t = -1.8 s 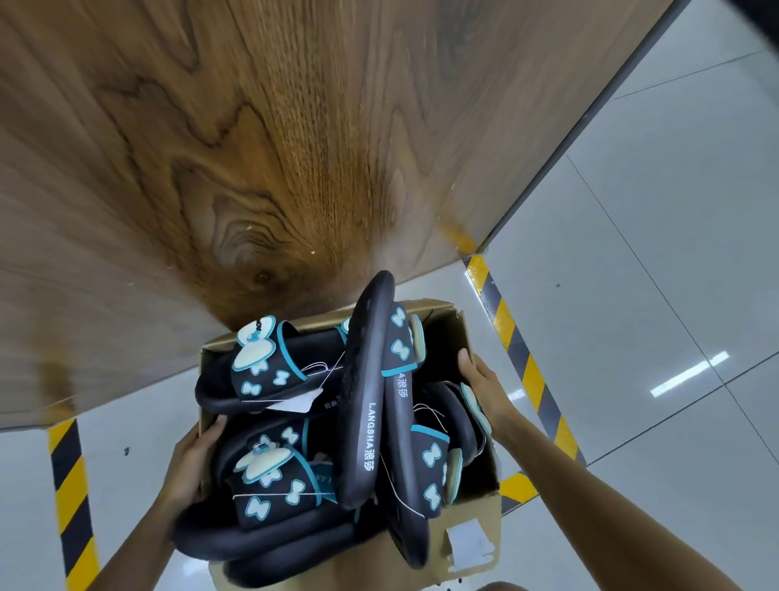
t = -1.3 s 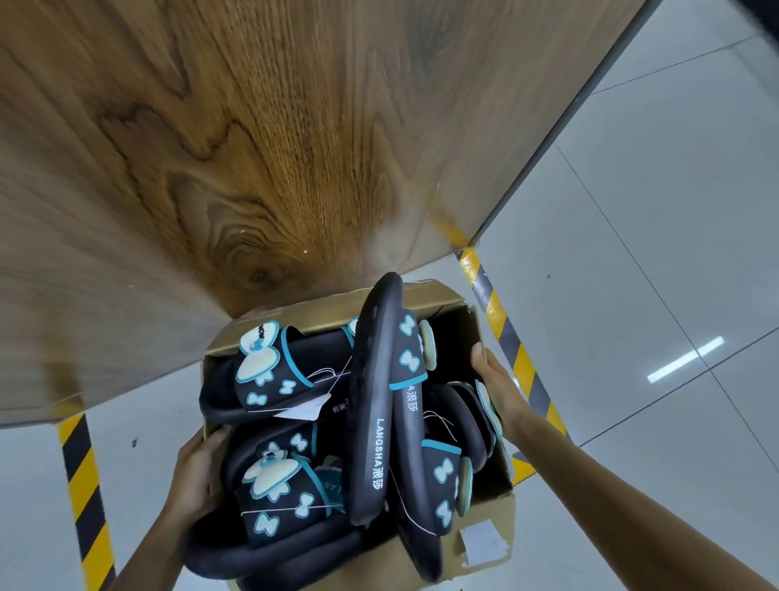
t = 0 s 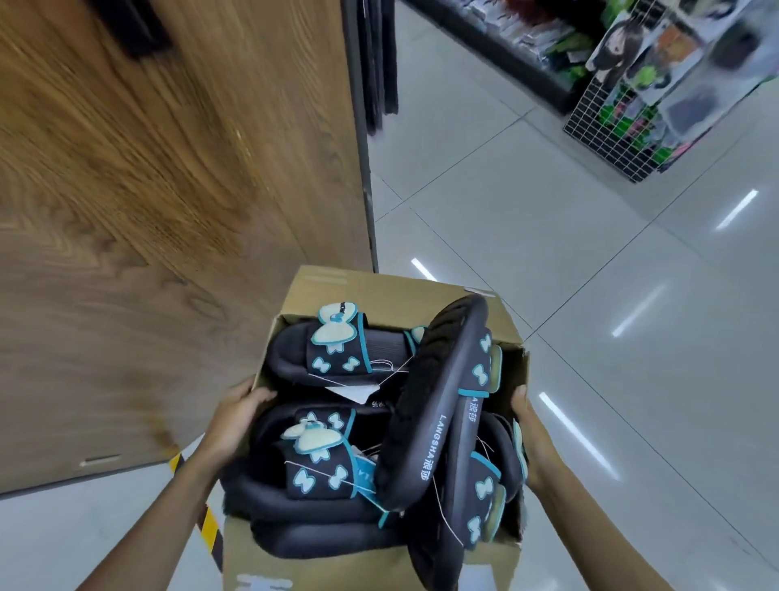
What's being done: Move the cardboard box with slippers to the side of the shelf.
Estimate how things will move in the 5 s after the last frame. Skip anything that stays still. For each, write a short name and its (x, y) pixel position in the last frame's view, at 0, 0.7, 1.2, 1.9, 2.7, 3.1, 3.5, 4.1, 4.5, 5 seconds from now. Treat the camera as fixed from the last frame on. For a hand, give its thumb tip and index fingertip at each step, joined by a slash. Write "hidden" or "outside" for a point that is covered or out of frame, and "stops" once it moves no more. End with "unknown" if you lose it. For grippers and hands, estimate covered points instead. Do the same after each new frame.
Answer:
open cardboard box of slippers: (387, 435) (487, 388) (550, 269) (635, 128) outside outside outside outside outside outside
black slipper with white bows: (436, 400) (552, 355) (618, 251) (681, 102) outside outside outside outside outside outside
black slipper with white bows: (455, 494) (569, 464) (622, 337) (708, 168) (605, 1) outside outside outside outside outside
left hand: (275, 393)/(280, 388) (373, 330)/(382, 327) (457, 196)/(467, 194) (552, 80)/(560, 76) outside outside outside outside outside outside
right hand: (517, 384)/(483, 387) (651, 357)/(615, 366) (699, 257)/(664, 285) (754, 100)/(723, 134) outside outside outside outside outside outside

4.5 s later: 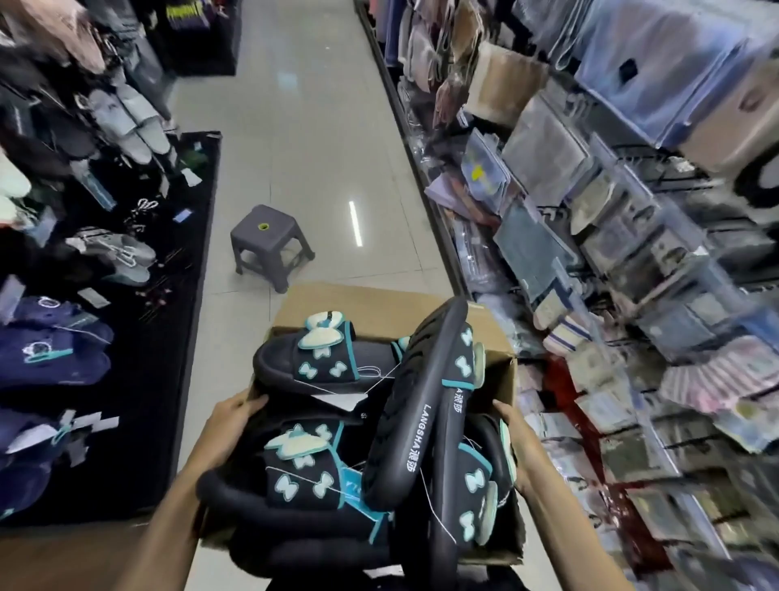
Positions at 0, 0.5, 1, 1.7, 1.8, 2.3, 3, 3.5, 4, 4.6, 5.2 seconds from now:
open cardboard box of slippers: (371, 439) (348, 289) (320, 226) (222, 183) (208, 183) (174, 189) (206, 193) (261, 200) (246, 224) (224, 293) (245, 333)
black slipper with white bows: (420, 400) (376, 244) (340, 181) (230, 140) (212, 140) (155, 149) (159, 181) (210, 203) (203, 240) (188, 299) (217, 337)
black slipper with white bows: (450, 487) (411, 295) (377, 222) (272, 170) (258, 166) (214, 153) (202, 159) (235, 168) (209, 198) (190, 260) (224, 298)
left hand: (271, 397)/(280, 397) (261, 269)/(270, 269) (238, 210)/(244, 217) (130, 181)/(137, 185) (118, 185)/(121, 187) (111, 220)/(110, 221) (221, 211)/(223, 219) (313, 212)/(312, 208) (306, 230)/(298, 227) (277, 302)/(269, 307) (282, 345)/(276, 345)
right hand: (487, 401)/(480, 414) (420, 239)/(419, 260) (374, 184)/(367, 202) (267, 138)/(265, 154) (249, 136)/(249, 152) (179, 138)/(183, 150) (152, 175)/(162, 182) (182, 198)/(194, 210) (161, 245)/(173, 259) (134, 306)/(143, 332) (177, 343)/(179, 350)

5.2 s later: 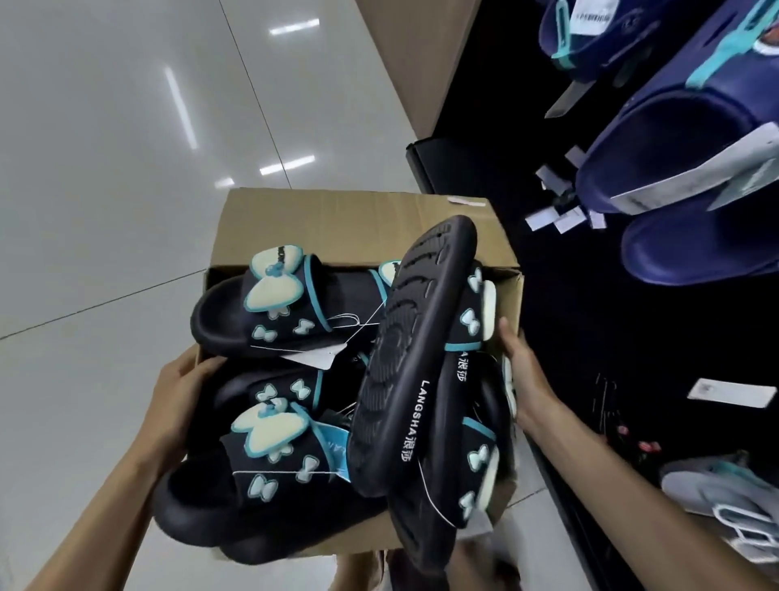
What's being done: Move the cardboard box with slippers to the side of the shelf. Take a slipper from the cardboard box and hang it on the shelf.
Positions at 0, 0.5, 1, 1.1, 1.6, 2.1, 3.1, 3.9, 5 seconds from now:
open cardboard box of slippers: (359, 384) (384, 388) (388, 380) (389, 380) (401, 399) (415, 443) stops
black slipper with white bows: (416, 353) (425, 357) (418, 337) (417, 336) (421, 334) (428, 357) (429, 353) (430, 335) (367, 326)
black slipper with white bows: (448, 465) (448, 440) (442, 412) (441, 410) (453, 401) (456, 403) (452, 403) (470, 407) (431, 369)
left hand: (228, 362)/(241, 356) (297, 374)/(304, 369) (306, 353)/(312, 356) (309, 352)/(312, 358) (321, 385)/(322, 390) (315, 427)/(299, 397) (456, 413)/(435, 360) (462, 385)/(433, 346) (408, 430)/(373, 373)
right hand: (495, 320)/(491, 321) (480, 329)/(482, 330) (483, 326)/(493, 326) (483, 323)/(488, 324) (492, 329)/(486, 325) (520, 370)/(510, 361) (476, 428)/(479, 390) (473, 431)/(487, 416) (451, 454)/(467, 385)

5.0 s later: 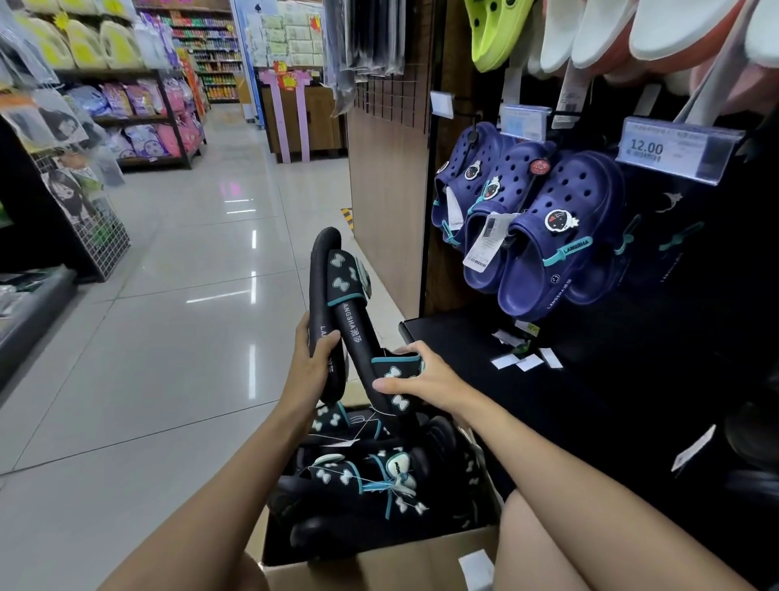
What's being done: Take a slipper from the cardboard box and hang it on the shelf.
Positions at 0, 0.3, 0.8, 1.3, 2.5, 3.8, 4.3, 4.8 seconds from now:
black slipper with white bows: (331, 311) (308, 315) (344, 347) (370, 385) (372, 425) (357, 444) (354, 447) (384, 469)
black slipper with white bows: (376, 363) (372, 365) (421, 400) (419, 429) (421, 461) (434, 430) (428, 429) (448, 444)
left hand: (339, 329)/(326, 309) (312, 329)/(310, 318) (330, 353)/(340, 361) (360, 378)/(372, 401) (355, 426)/(365, 422) (419, 415)/(408, 358) (416, 412)/(414, 387) (434, 424)/(419, 400)
right hand: (378, 387)/(394, 357) (390, 406)/(402, 358) (457, 432)/(443, 370) (463, 451)/(425, 389) (457, 467)/(433, 389) (406, 381)/(385, 384) (410, 384)/(386, 383) (441, 376)/(430, 378)

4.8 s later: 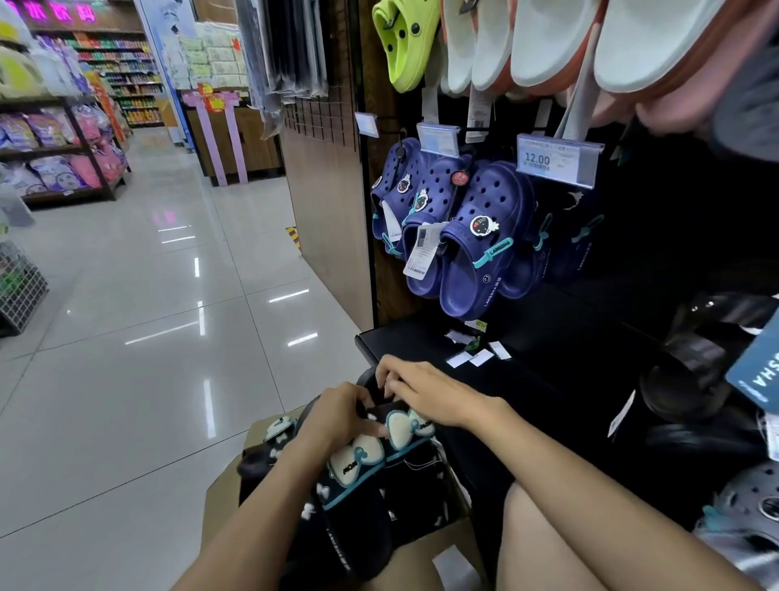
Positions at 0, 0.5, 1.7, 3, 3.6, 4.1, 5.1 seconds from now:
black slipper with white bows: (349, 485) (373, 419) (471, 430) (347, 416) (248, 441) (288, 442) (325, 437)
black slipper with white bows: (408, 448) (424, 378) (525, 401) (393, 366) (296, 387) (326, 388) (389, 418)
black plastic hanger with red label: hidden hidden (573, 513) (479, 383) (353, 414) (334, 419) (351, 397)
left hand: (391, 431)/(374, 411) (413, 372)/(392, 361) (512, 401)/(493, 386) (379, 359)/(359, 354) (272, 373)/(255, 372) (302, 362)/(293, 370) (366, 391)/(351, 389)
right hand: (391, 384)/(381, 388) (466, 342)/(453, 332) (567, 535)/(583, 517) (473, 373)/(477, 375) (347, 398)/(346, 397) (325, 398)/(326, 371) (342, 365)/(351, 370)

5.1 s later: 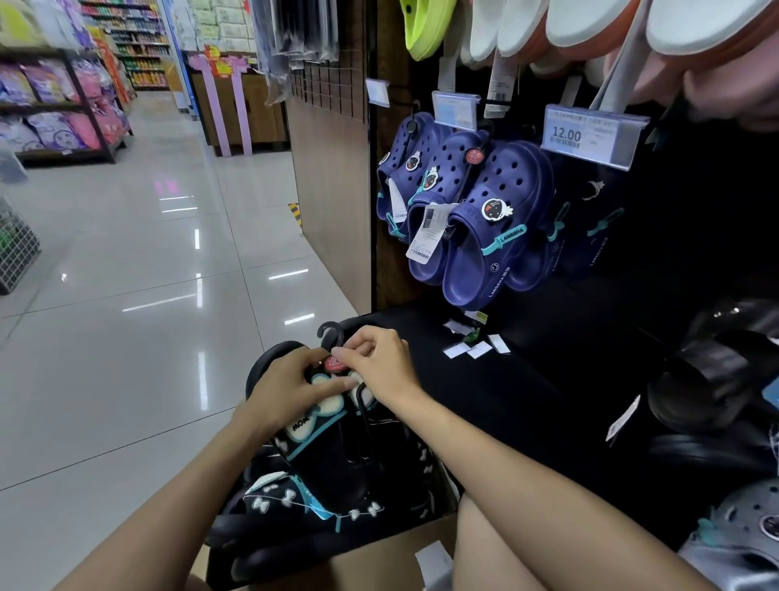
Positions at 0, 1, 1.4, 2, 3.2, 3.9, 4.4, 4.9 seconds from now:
black slipper with white bows: (310, 424) (318, 410) (296, 417) (316, 412) (294, 423) (324, 417) (298, 388) (300, 405)
black slipper with white bows: (380, 408) (383, 404) (373, 413) (383, 401) (353, 353) (377, 356) (369, 377) (374, 391)
black plastic hanger with red label: (341, 384) (349, 368) (334, 369) (350, 359) (312, 362) (343, 365) (334, 355) (340, 358)
left hand: (357, 379)/(341, 375) (364, 355)/(343, 366) (345, 354)/(313, 370) (364, 345)/(336, 357) (313, 342)/(300, 359) (340, 344)/(325, 361) (329, 334)/(325, 346) (336, 339)/(332, 351)
right hand: (333, 349)/(343, 355) (351, 332)/(356, 338) (398, 367)/(395, 369) (403, 402)/(416, 387) (343, 319)/(356, 320) (372, 314)/(367, 321) (347, 341)/(345, 347) (340, 330)/(350, 328)

